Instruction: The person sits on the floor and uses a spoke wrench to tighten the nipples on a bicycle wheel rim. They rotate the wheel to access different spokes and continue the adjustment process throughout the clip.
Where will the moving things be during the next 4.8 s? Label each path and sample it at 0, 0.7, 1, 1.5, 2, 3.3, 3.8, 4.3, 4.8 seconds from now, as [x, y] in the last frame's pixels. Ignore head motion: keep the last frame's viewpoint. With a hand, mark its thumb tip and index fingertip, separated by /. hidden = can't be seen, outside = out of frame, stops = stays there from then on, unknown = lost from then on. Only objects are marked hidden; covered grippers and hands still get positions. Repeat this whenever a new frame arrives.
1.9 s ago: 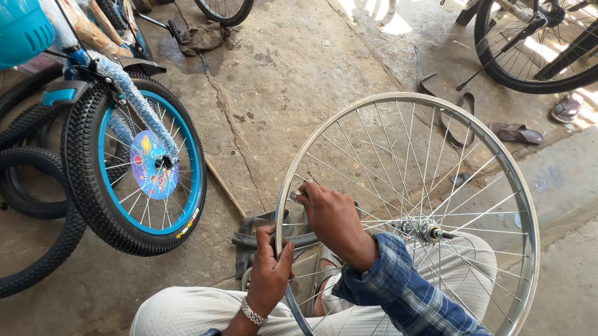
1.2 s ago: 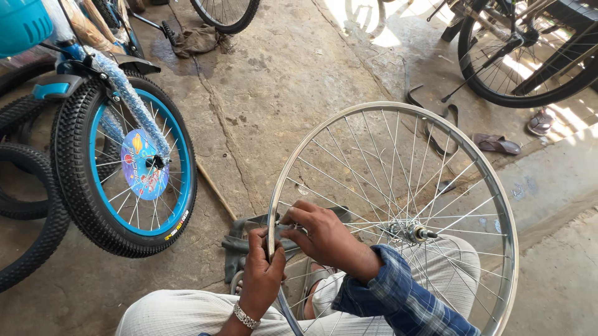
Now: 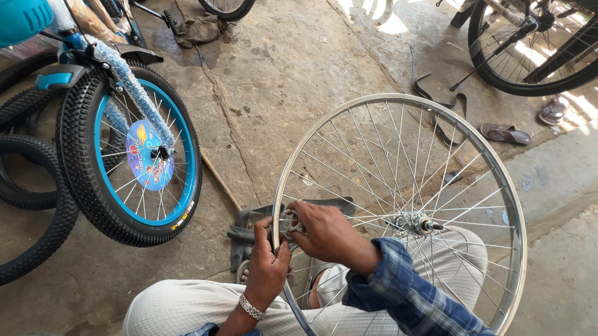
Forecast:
silver spoked bicycle wheel without tire: [409, 222] [400, 223] [384, 223] [376, 228] [375, 225] [377, 223] [381, 223] [383, 224] [374, 227]
small round metal spoke wrench: [292, 220] [289, 236] [287, 220] [278, 222] [277, 219] [279, 221] [288, 220] [285, 222] [276, 207]
left hand: [287, 241]/[276, 221] [283, 242]/[271, 219] [279, 244]/[266, 221] [283, 246]/[266, 219] [282, 245]/[264, 218] [282, 243]/[266, 218] [284, 246]/[267, 218] [286, 245]/[272, 219] [279, 224]/[265, 199]
right hand: [292, 232]/[293, 213] [293, 252]/[290, 238] [287, 225]/[281, 221] [280, 217]/[277, 214] [282, 212]/[279, 212] [279, 232]/[286, 218] [284, 230]/[292, 216] [281, 224]/[286, 217] [271, 214]/[285, 212]

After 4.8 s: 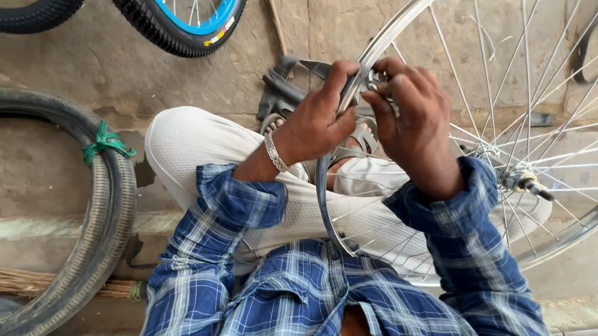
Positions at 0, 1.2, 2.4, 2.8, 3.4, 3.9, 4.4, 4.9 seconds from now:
silver spoked bicycle wheel without tire: [497, 168] [485, 167] [479, 166] [475, 162] [497, 156] [513, 170] [505, 162] [477, 168]
small round metal spoke wrench: [376, 81] [352, 117] [340, 145] [340, 143] [338, 133] [393, 97] [371, 116] [355, 108]
left hand: [360, 106]/[361, 64] [343, 103]/[354, 72] [345, 102]/[352, 66] [341, 96]/[348, 64] [332, 102]/[332, 66] [369, 156]/[365, 103] [353, 143]/[347, 106] [350, 139]/[342, 96]
right hand: [363, 89]/[383, 94] [360, 116]/[362, 121] [344, 152]/[352, 150] [329, 161]/[347, 140] [339, 148]/[343, 121] [380, 105]/[404, 76] [369, 122]/[369, 102] [358, 98]/[348, 105]

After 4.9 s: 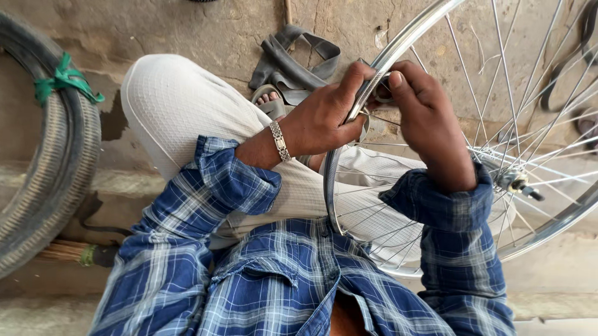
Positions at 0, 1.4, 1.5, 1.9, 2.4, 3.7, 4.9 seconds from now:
silver spoked bicycle wheel without tire: [493, 171] [478, 160] [481, 159] [479, 162] [480, 166] [500, 173] [497, 190]
small round metal spoke wrench: [383, 88] [383, 101] [379, 95] [365, 114] [366, 118] [391, 117] [387, 107]
left hand: [365, 121]/[373, 71] [355, 126]/[366, 61] [355, 128]/[363, 58] [357, 126]/[366, 58] [356, 131]/[369, 67] [358, 160]/[373, 90] [359, 151]/[377, 83]
right hand: [393, 76]/[375, 83] [396, 90]/[393, 94] [385, 87]/[386, 94] [367, 109]/[372, 109] [363, 130]/[373, 116] [395, 117]/[397, 116] [377, 120]/[390, 123]

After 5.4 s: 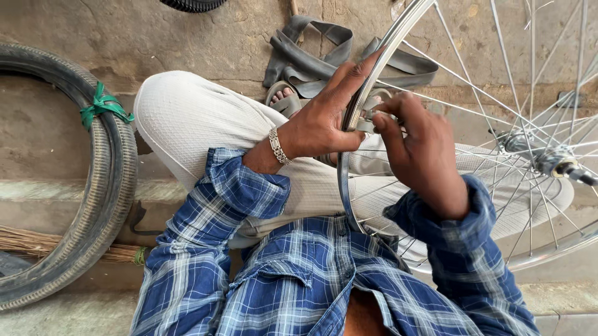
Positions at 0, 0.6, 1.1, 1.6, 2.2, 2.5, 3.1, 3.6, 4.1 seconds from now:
silver spoked bicycle wheel without tire: [533, 151] [529, 148] [527, 148] [527, 147] [538, 155] [520, 149] [519, 146] stops
small round metal spoke wrench: [371, 116] [372, 119] [372, 118] [377, 115] [419, 57] [368, 107] stops
left hand: [353, 140]/[373, 53] [353, 137]/[370, 54] [354, 112]/[368, 58] [366, 121]/[360, 50] [362, 129]/[356, 86] [354, 127]/[342, 98] [351, 127]/[341, 98] [358, 133]/[344, 96] [354, 134]/[345, 97]
right hand: [379, 112]/[388, 109] [374, 104]/[368, 117] [361, 130]/[372, 112] [366, 121]/[375, 113] [424, 58]/[432, 68] [374, 112]/[380, 103] [376, 98]/[364, 92] [363, 125]/[375, 121] [363, 122]/[370, 85]

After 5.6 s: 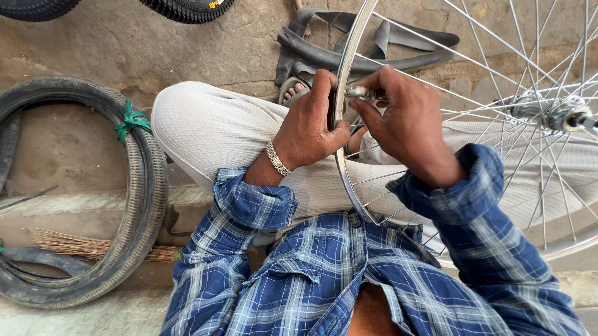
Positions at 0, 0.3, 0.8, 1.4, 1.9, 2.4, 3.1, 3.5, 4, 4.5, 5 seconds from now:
silver spoked bicycle wheel without tire: [546, 112] [540, 113] [540, 113] [542, 113] [557, 115] [582, 109] outside outside [592, 106] [589, 104] [586, 103]
small round metal spoke wrench: [360, 92] [356, 95] [359, 98] [353, 97] [350, 94] [367, 80] [380, 46] [380, 21] [364, 70] stops
left hand: [344, 122]/[334, 87] [344, 125]/[334, 89] [342, 123]/[334, 86] [341, 122]/[335, 84] [342, 123]/[335, 85] [351, 110]/[342, 69] [354, 87]/[352, 35] [356, 84]/[345, 44] [355, 82]/[332, 74] [353, 94]/[334, 69] [350, 73]/[335, 67]
right hand: [348, 105]/[366, 84] [358, 103]/[370, 104] [345, 110]/[364, 85] [349, 103]/[354, 91] [355, 93]/[353, 91] [354, 92]/[370, 58] [372, 61]/[394, 37] [378, 35]/[391, 27] [362, 76]/[365, 66] [357, 95]/[369, 86] [354, 100]/[363, 83]

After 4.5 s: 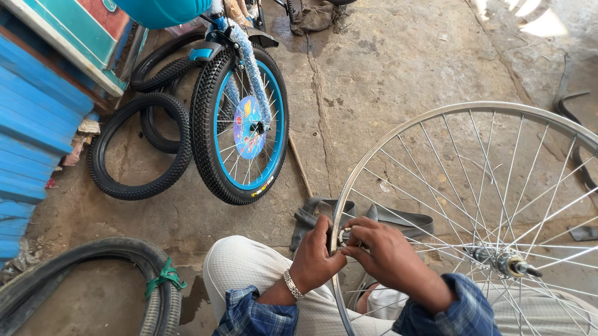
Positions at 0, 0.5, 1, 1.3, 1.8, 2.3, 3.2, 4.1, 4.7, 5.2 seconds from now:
silver spoked bicycle wheel without tire: [495, 259] [495, 258] [494, 258] [493, 254] [498, 268] [493, 263] [476, 253] [491, 259] [509, 270] [493, 256]
small round metal spoke wrench: [345, 236] [346, 235] [346, 238] [346, 241] [358, 220] [355, 222] [349, 225] [349, 231] [351, 229] hidden
left hand: [344, 249]/[330, 233] [341, 236]/[331, 232] [342, 239]/[330, 232] [343, 238]/[331, 230] [353, 255]/[347, 220] [347, 245]/[334, 230] [347, 246]/[335, 227] [349, 250]/[337, 231] [350, 236]/[339, 210] [348, 253]/[336, 222]
right hand: [344, 250]/[353, 244] [343, 253]/[349, 242] [344, 253]/[342, 223] [344, 250]/[345, 222] [354, 227]/[364, 201] [357, 246]/[365, 217] [349, 220]/[355, 230] [354, 233]/[356, 231] [360, 228]/[356, 223] [360, 234]/[362, 223]

